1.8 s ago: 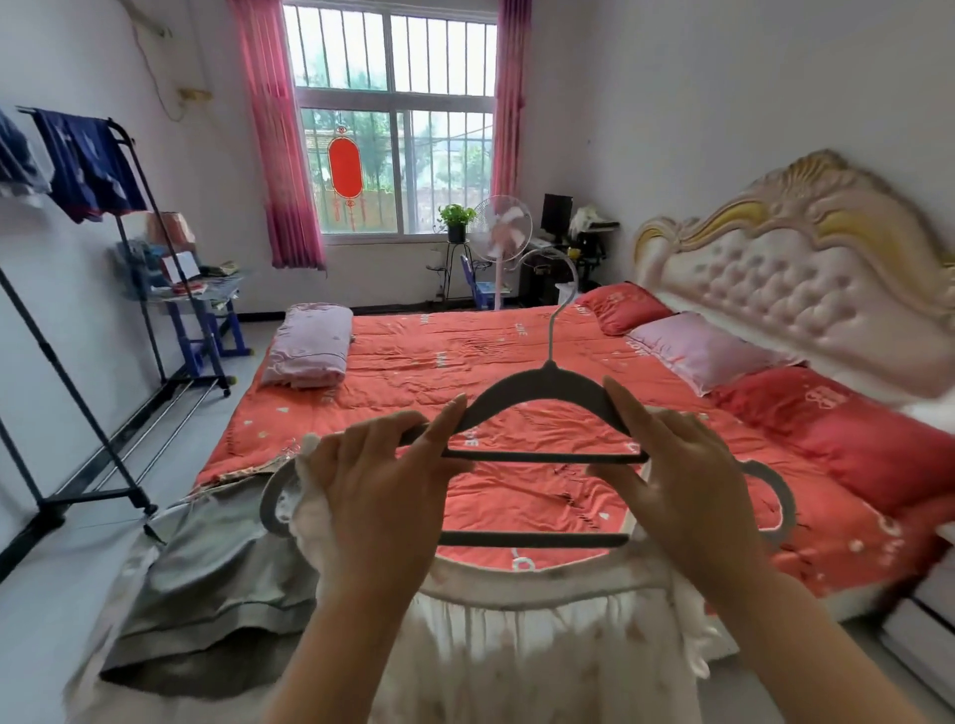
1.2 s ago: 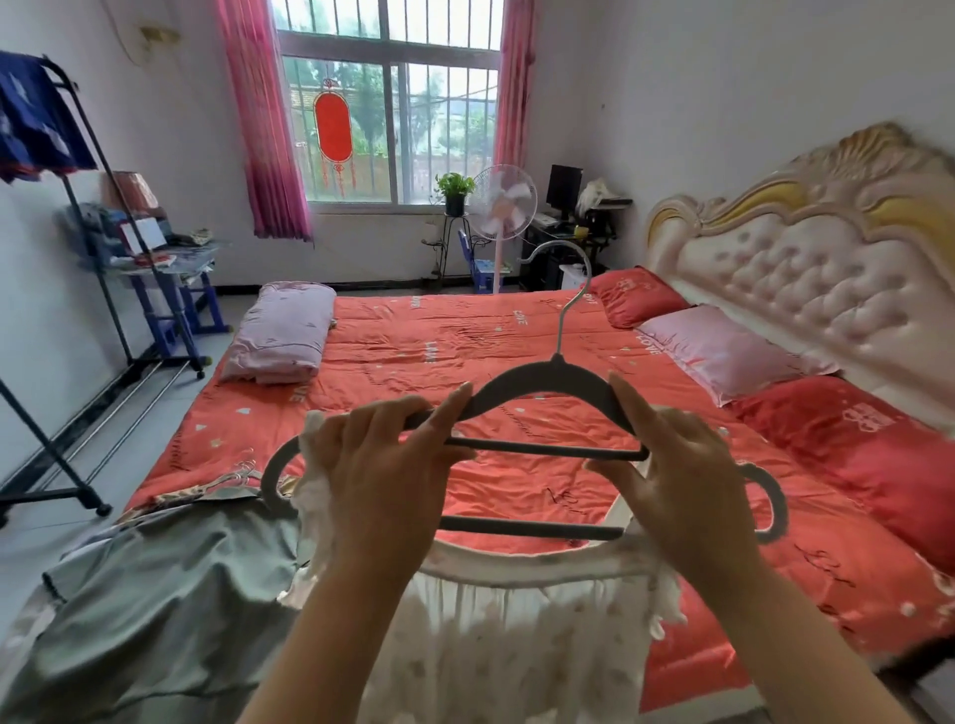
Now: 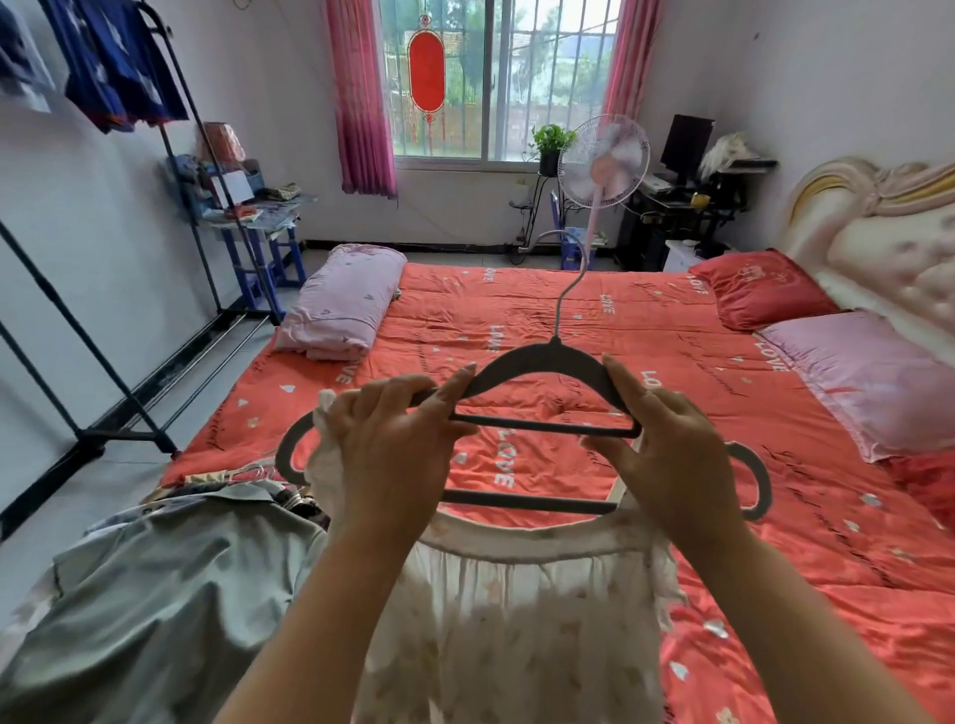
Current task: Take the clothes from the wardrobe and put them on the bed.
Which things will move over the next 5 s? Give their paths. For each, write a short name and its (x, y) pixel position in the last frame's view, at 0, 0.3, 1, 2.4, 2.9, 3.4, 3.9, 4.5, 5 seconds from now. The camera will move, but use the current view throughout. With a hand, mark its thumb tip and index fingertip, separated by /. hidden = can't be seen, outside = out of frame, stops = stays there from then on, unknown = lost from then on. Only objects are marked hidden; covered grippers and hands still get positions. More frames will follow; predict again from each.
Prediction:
cream floral sleeveless dress on hanger: (522, 634) (486, 558) (475, 530) (489, 562) stops
olive short-sleeved shirt on hanger: (157, 620) (157, 620) (157, 620) (157, 620) (157, 620) (247, 629) (237, 597) (306, 558) outside
left hand: (470, 416)/(461, 362) (444, 380)/(438, 346) (438, 438)/(426, 416) (282, 521)/(282, 512) (196, 553)/(199, 535) (205, 532)/(194, 496) (186, 518)/(187, 491) (249, 475)/(263, 433) (664, 676)/(642, 570)
right hand: (585, 453)/(611, 362) (532, 411)/(548, 343) (488, 422)/(492, 389) (357, 504)/(357, 484) (261, 515)/(277, 492) (263, 543)/(273, 507) (255, 519)/(256, 480) (353, 507)/(372, 451) outside/(914, 679)

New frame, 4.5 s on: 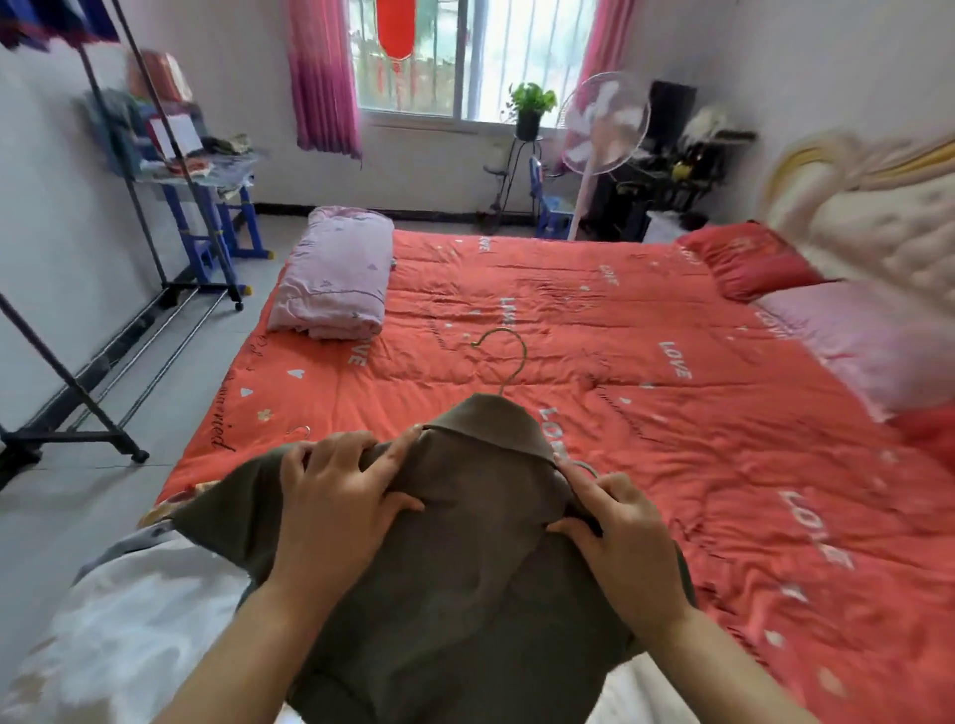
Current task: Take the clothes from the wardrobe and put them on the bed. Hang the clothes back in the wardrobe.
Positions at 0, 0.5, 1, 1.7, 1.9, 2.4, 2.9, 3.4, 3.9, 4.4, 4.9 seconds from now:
olive short-sleeved shirt on hanger: (470, 582) outside outside outside outside outside outside outside outside outside outside
left hand: (419, 491)/(409, 434) outside outside outside outside outside outside outside outside/(943, 422) outside/(949, 442) outside
right hand: (554, 518)/(561, 449) outside outside outside outside outside outside outside outside outside outside

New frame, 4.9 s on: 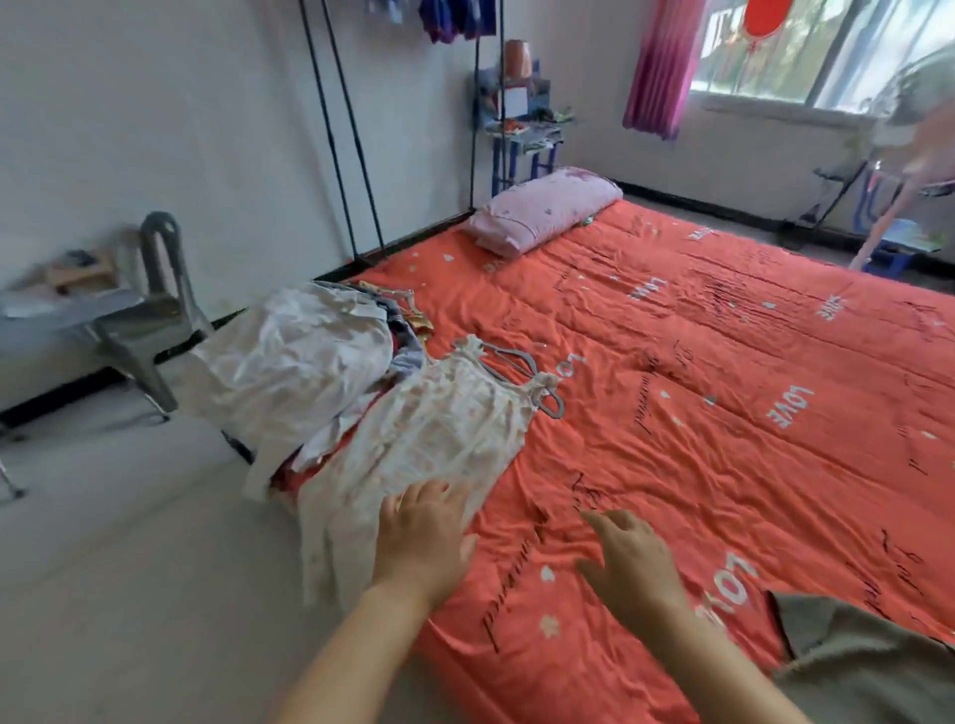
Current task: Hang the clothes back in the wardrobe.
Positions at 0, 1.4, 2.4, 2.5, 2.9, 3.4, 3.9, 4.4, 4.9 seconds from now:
white long-sleeved shirt on hanger: (284, 366) (284, 366) (328, 377) (327, 381) (323, 346) (260, 294) (153, 323) (149, 511) (338, 575)
left hand: (485, 518)/(476, 465) (192, 273)/(203, 257) (332, 285)/(340, 281) (335, 288)/(343, 285) (327, 277)/(337, 270) (271, 226)/(288, 215) (168, 234)/(193, 224) (160, 390)/(202, 383) (421, 433)/(468, 422)
right hand: (568, 555)/(573, 500) (254, 300)/(275, 287) (376, 298)/(384, 299) (375, 305)/(385, 304) (366, 280)/(367, 279) (278, 224)/(279, 218) (162, 243)/(169, 223) (152, 432)/(217, 448) (455, 477)/(512, 502)

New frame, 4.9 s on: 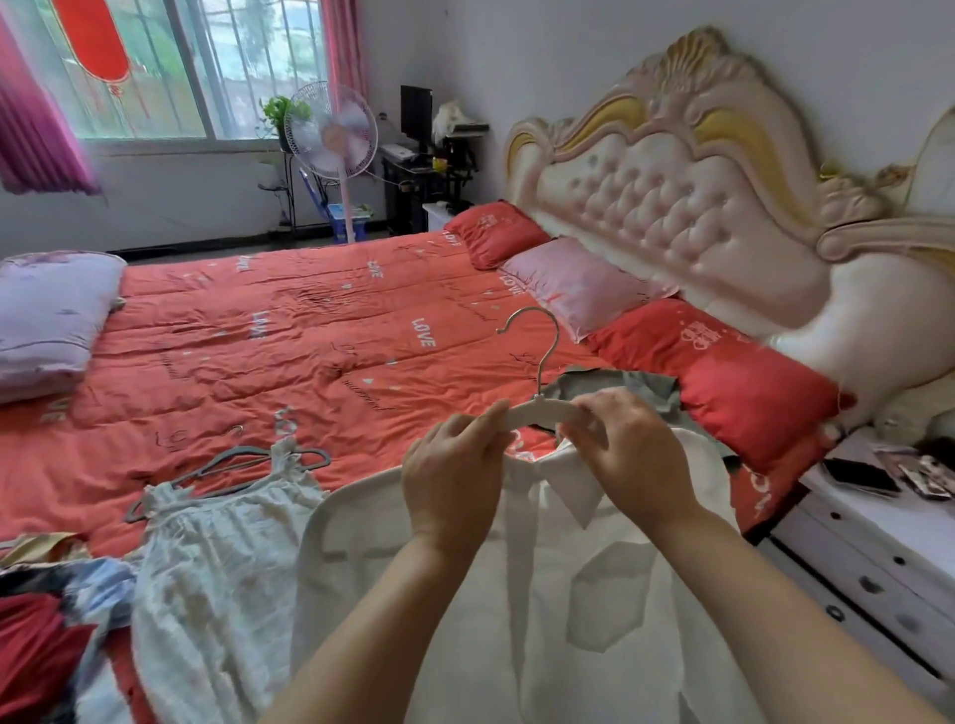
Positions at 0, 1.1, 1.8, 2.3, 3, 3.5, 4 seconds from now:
white long-sleeved shirt on hanger: (530, 612) (457, 404) (423, 528) stops
left hand: (512, 429)/(512, 399) (416, 377)/(407, 361) (387, 429)/(370, 417) (162, 611)/(129, 581) outside outside outside
right hand: (562, 417)/(568, 410) (441, 371)/(441, 366) (415, 436)/(408, 426) (258, 540)/(242, 514) outside outside outside

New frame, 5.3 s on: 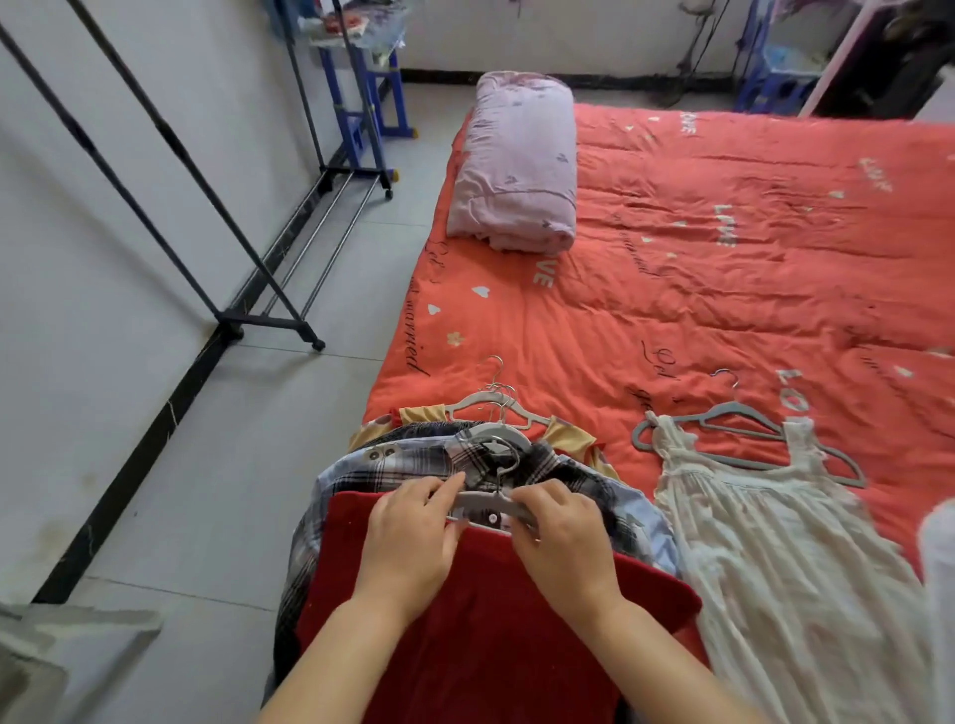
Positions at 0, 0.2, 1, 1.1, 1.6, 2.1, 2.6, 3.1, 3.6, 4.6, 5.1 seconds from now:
red top on hanger: (492, 634) (515, 706) hidden hidden hidden hidden outside outside outside outside outside
left hand: (463, 533)/(460, 486) (491, 578)/(499, 523) unknown
right hand: (511, 522)/(511, 501) (557, 589)/(558, 567) unknown

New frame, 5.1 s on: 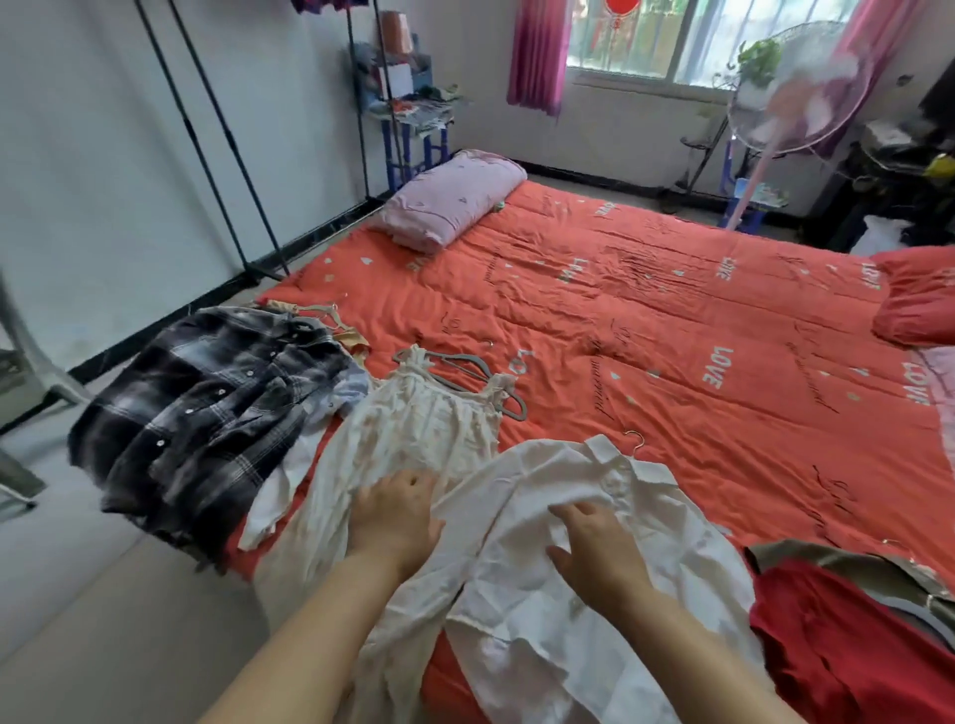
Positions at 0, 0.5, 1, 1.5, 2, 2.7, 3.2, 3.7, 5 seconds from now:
black plaid shirt on hanger: (201, 418) (201, 418) (201, 418) (201, 418) (201, 418) (248, 393) (175, 353) (42, 388) (568, 621)
left hand: (449, 501)/(438, 462) (253, 498)/(246, 475) (90, 426)/(89, 397) (146, 333)/(152, 316) (239, 315)/(247, 306) (251, 306)/(261, 293) (178, 270)/(195, 256) (34, 290)/(64, 278) (659, 465)/(692, 426)
right hand: (543, 537)/(545, 493) (357, 504)/(357, 462) (181, 434)/(195, 405) (206, 353)/(218, 339) (289, 318)/(296, 313) (300, 312)/(303, 306) (184, 273)/(185, 261) (64, 326)/(80, 297) (720, 527)/(753, 498)

